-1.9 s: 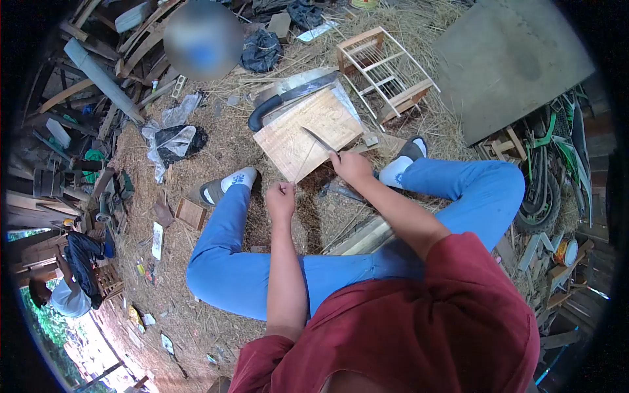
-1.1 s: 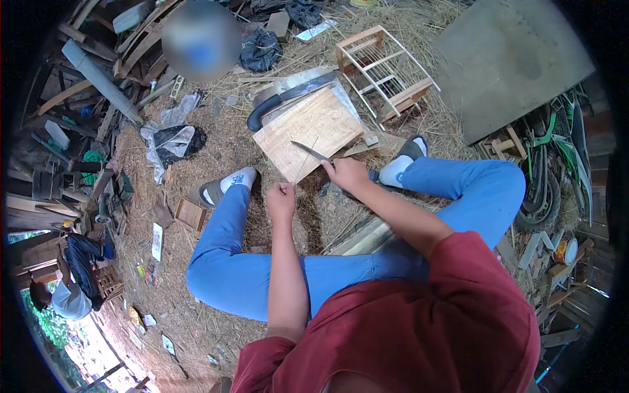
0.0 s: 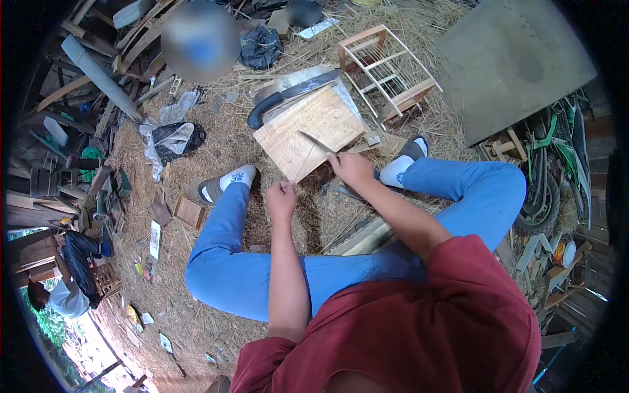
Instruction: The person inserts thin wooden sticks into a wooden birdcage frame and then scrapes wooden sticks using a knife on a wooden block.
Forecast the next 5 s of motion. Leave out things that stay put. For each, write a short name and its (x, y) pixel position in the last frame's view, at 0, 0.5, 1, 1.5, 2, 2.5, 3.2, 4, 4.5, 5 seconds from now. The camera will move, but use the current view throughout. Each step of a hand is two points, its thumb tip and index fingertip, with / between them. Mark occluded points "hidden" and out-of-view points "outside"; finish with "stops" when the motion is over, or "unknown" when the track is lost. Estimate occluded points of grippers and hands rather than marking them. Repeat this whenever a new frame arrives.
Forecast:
small knife with black handle: (322, 146) (316, 149) (319, 149) (312, 168) (307, 176) (312, 166) (330, 143) (354, 88) (345, 86) (332, 132)
thin wooden stick: (305, 162) (305, 161) (306, 161) (305, 160) (306, 161) (307, 157) (307, 158) (330, 146) (324, 150) (308, 165)
left hand: (291, 182)/(290, 189) (292, 181)/(290, 188) (291, 182)/(289, 188) (290, 181)/(290, 188) (291, 180)/(289, 188) (291, 181)/(289, 188) (292, 181)/(288, 188) (319, 171)/(320, 177) (314, 177)/(316, 181) (289, 186)/(288, 188)
right hand: (328, 157)/(340, 170) (322, 158)/(337, 167) (326, 158)/(338, 167) (323, 169)/(338, 177) (317, 178)/(333, 183) (322, 173)/(337, 180) (336, 152)/(348, 164) (341, 118)/(341, 118) (334, 120)/(335, 125) (339, 144)/(341, 151)

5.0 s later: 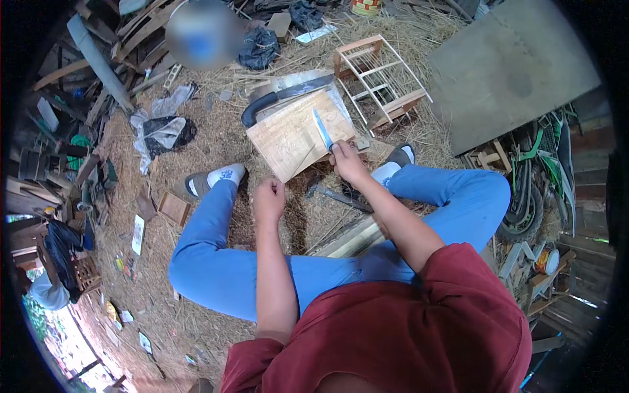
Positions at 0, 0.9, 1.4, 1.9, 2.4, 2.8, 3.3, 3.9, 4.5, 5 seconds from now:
small knife with black handle: (324, 134) (299, 159) (315, 143) (313, 143) (294, 172) (318, 141) (294, 167) (293, 170) (299, 166) (312, 148)
right hand: (331, 146)/(331, 152) (310, 166)/(317, 174) (320, 155)/(326, 163) (317, 155)/(322, 163) (302, 178)/(312, 184) (323, 152)/(329, 162) (307, 171)/(315, 178) (306, 173)/(314, 181) (307, 175)/(315, 184) (316, 159)/(321, 167)

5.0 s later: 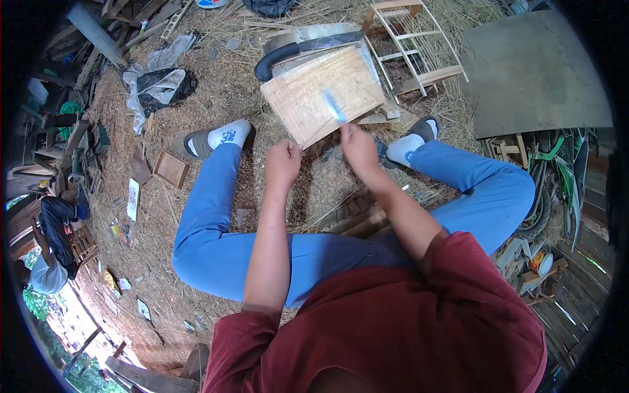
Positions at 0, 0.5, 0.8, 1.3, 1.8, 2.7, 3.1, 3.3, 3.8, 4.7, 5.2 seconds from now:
small knife with black handle: (337, 111) (324, 128) (319, 132) (334, 115) (328, 119) (315, 135) (340, 111) (315, 136) (339, 112) (314, 137) (338, 110)
right hand: (342, 125)/(345, 134) (333, 139)/(339, 147) (332, 140)/(338, 147) (337, 134)/(341, 141) (338, 131)/(342, 139) (328, 143)/(335, 152) (339, 129)/(344, 139) (324, 147)/(332, 155) (338, 129)/(342, 136) (324, 148)/(334, 155) (343, 121)/(347, 131)

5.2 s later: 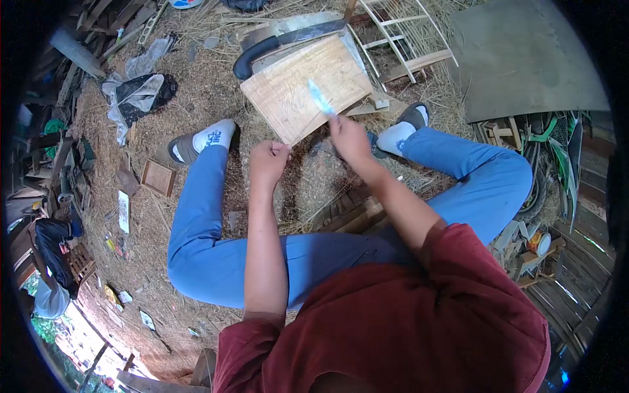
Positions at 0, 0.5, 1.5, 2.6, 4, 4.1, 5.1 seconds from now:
small knife with black handle: (323, 103) (305, 125) (344, 91) (519, 56) (497, 44) (482, 39) (305, 130)
thin wooden stick: (309, 124) (309, 121) (316, 119) (453, 87) (422, 86) (405, 83) (307, 124)
left hand: (287, 147)/(285, 152) (286, 146)/(283, 151) (289, 140)/(285, 146) (398, 138)/(390, 138) (364, 137)/(357, 135) (353, 136)/(348, 133) (288, 146)/(281, 154)
right hand: (330, 115)/(334, 125) (318, 135)/(325, 144) (344, 106)/(342, 121) (481, 71)/(472, 64) (456, 64)/(447, 58) (439, 62)/(431, 59) (322, 139)/(330, 141)

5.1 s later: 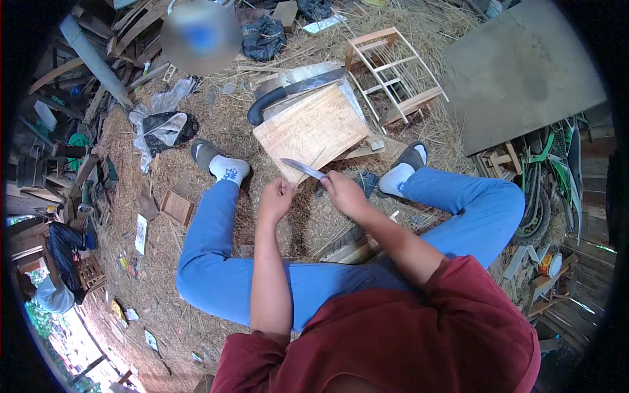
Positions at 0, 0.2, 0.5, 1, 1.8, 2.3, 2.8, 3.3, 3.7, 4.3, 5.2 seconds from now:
small knife with black handle: (309, 171) (301, 175) (307, 165) (314, 159) (307, 170) (305, 172) (309, 164) (315, 158) (314, 162) (325, 148) (321, 153)
right hand: (323, 179)/(331, 181) (313, 185)/(324, 185) (315, 179)/(326, 183) (325, 171)/(334, 179) (319, 179)/(331, 182) (319, 177)/(330, 182) (321, 173)/(332, 181) (324, 169)/(333, 177) (326, 171)/(336, 179) (333, 158)/(339, 168) (331, 164)/(339, 173)

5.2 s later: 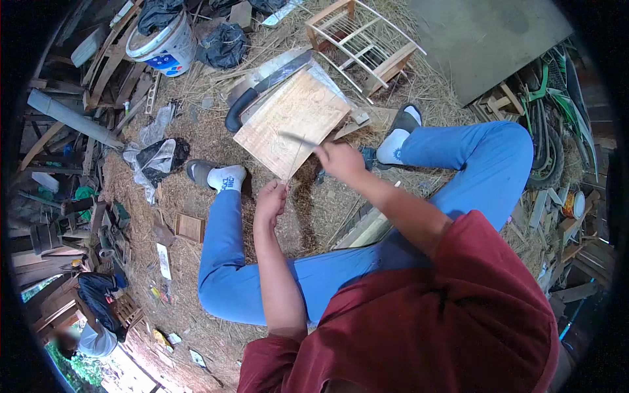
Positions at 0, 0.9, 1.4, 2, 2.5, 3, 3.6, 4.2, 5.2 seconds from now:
small knife with black handle: (304, 141) (292, 168) (295, 154) (290, 171) (302, 149) (302, 141) (294, 153) (306, 138) (296, 160)
right hand: (316, 150)/(329, 157) (305, 173)/(321, 174) (307, 162)/(321, 166) (303, 176)/(319, 177) (313, 155)/(328, 160) (309, 154)/(323, 162) (309, 157)/(323, 162) (314, 149)/(328, 155) (307, 162)/(323, 167)

